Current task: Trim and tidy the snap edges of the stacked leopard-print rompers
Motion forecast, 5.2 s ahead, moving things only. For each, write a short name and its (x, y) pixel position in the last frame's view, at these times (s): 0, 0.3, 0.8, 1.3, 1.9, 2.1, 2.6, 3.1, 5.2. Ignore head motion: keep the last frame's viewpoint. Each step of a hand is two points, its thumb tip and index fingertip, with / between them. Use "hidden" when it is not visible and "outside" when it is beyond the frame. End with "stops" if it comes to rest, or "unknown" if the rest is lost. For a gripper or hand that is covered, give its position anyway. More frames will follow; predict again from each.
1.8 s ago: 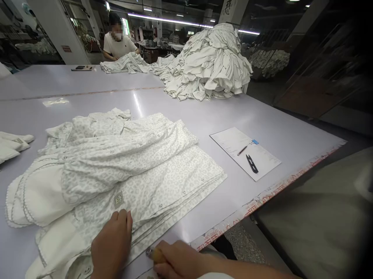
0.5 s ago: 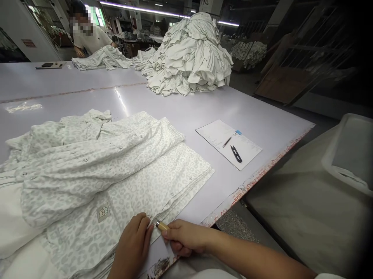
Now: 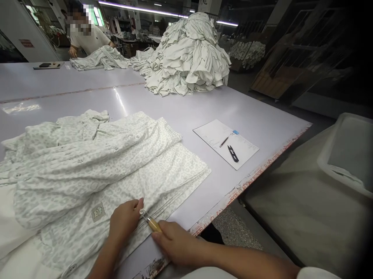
wooden-handled button hook tool: (152, 223) (181, 210) (178, 202) (206, 199) (184, 209) (184, 210) (182, 207) (180, 203) (190, 172)
leopard-print romper: (119, 203) (120, 204) (121, 202) (121, 199) (123, 200) (123, 200) (124, 200) (124, 199) (128, 194)
left hand: (143, 201)/(138, 219) (164, 204)/(167, 198) (171, 207)/(174, 202) (162, 183)/(155, 194) (170, 194)/(169, 197) (170, 195)/(169, 197) (173, 205)/(173, 203) (172, 185)/(166, 198) unknown
right hand: (156, 240)/(161, 246) (179, 216)/(182, 223) (180, 207)/(183, 215) (204, 211)/(210, 221) (183, 210)/(186, 221) (183, 211)/(187, 222) (182, 206)/(186, 217) (184, 213)/(187, 221) (190, 172)/(191, 174)

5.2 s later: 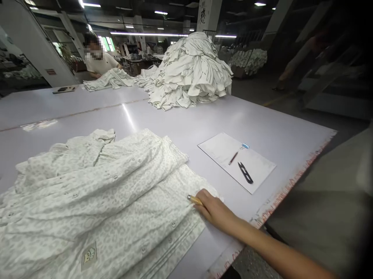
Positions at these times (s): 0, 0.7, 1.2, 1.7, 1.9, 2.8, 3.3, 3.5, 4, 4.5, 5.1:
wooden-handled button hook tool: (195, 200) (166, 147) (215, 198) (219, 206) (216, 228) (214, 240) (194, 248) (191, 253) (175, 251) (186, 261) (176, 248)
leopard-print romper: (125, 229) (85, 195) (104, 188) stops
leopard-print romper: hidden (118, 237) (119, 243) (124, 240) (126, 238) (125, 237) (119, 239) (119, 239) (118, 238) (114, 243) (118, 238)
right hand: (196, 200)/(196, 201) (164, 151)/(162, 146) (212, 201)/(208, 198) (216, 209)/(213, 207) (215, 229)/(215, 236) (209, 240)/(218, 254) (196, 250)/(202, 261) (189, 262)/(197, 272) (175, 254)/(179, 267) (186, 270)/outside (174, 257)/(181, 271)

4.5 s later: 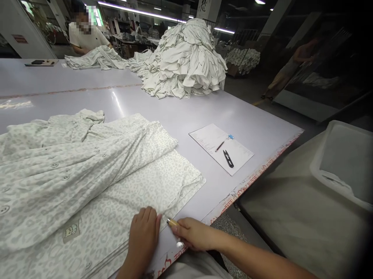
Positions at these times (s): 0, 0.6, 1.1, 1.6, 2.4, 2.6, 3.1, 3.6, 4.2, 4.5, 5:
wooden-handled button hook tool: (173, 223) (165, 214) (141, 238) (148, 257) (106, 270) (105, 278) outside (107, 251) outside outside outside
leopard-print romper: (105, 215) (109, 212) (109, 214) (112, 211) (112, 209) (113, 209) (112, 213) (113, 210) (117, 208) (117, 209) (117, 212)
left hand: (155, 212)/(154, 218) (128, 233)/(130, 228) (130, 247)/(137, 241) (128, 212)/(127, 226) (91, 257)/(93, 255) (87, 261)/(89, 259) (94, 276)/(98, 273) (84, 263)/(77, 274) outside/(54, 278) outside/(62, 278) outside
right hand: (172, 229)/(182, 241) (163, 220)/(168, 231) (140, 235)/(146, 252) (143, 272)/(160, 277) outside outside outside (105, 255)/(117, 266) outside outside outside

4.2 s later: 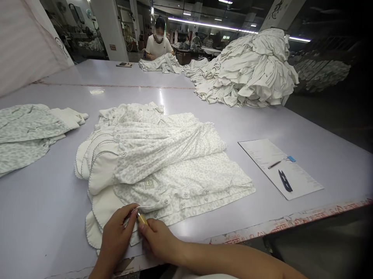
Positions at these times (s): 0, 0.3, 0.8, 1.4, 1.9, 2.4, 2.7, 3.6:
wooden-handled button hook tool: (142, 220) (143, 217) (150, 230) (149, 228) (148, 228) (155, 231) (149, 229) (149, 228)
left hand: (135, 213)/(135, 207) (137, 216)/(139, 211) (134, 220)/(138, 216) (139, 221)/(142, 217) (141, 221)/(143, 216) (137, 223)/(141, 217) (139, 224)/(140, 218) (137, 231)/(141, 225)
right hand: (138, 221)/(144, 234) (144, 218)/(142, 231) (152, 225)/(153, 244) (151, 222)/(150, 241) (152, 223)/(148, 242) (154, 228)/(155, 248) (153, 229)/(152, 247) (152, 228)/(151, 244)

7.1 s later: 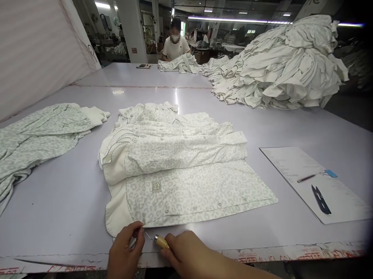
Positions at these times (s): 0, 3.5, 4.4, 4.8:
wooden-handled button hook tool: (161, 242) (205, 206) (184, 226) (187, 235)
leopard-print romper: (182, 194) (182, 186) stops
right hand: (165, 250)/(170, 253) (202, 214)/(198, 210) (189, 231)/(190, 241) (195, 249)/(198, 254)

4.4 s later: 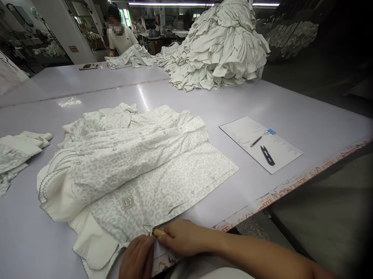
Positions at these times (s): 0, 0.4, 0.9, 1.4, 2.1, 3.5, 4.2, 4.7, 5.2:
wooden-handled button hook tool: (159, 232) (162, 241) (194, 205) (192, 216) (199, 224) (214, 199) (224, 194) (232, 162) (229, 161)
leopard-print romper: (152, 195) (150, 195) (152, 189) (153, 189) (154, 191) (162, 185) (178, 171) (205, 161) (190, 166)
left hand: (150, 246)/(152, 236) (143, 227)/(140, 239) (171, 213)/(165, 202) (175, 205)/(175, 199) (179, 216)/(178, 214) (205, 208)/(210, 203) (203, 185)/(203, 186) unknown
right hand: (161, 238)/(168, 245) (169, 253)/(178, 253) (193, 216)/(188, 209) (195, 223)/(197, 224) (201, 228)/(206, 234) (218, 204)/(220, 212) (227, 194)/(225, 197) (239, 166)/(233, 165) (234, 164)/(231, 163)

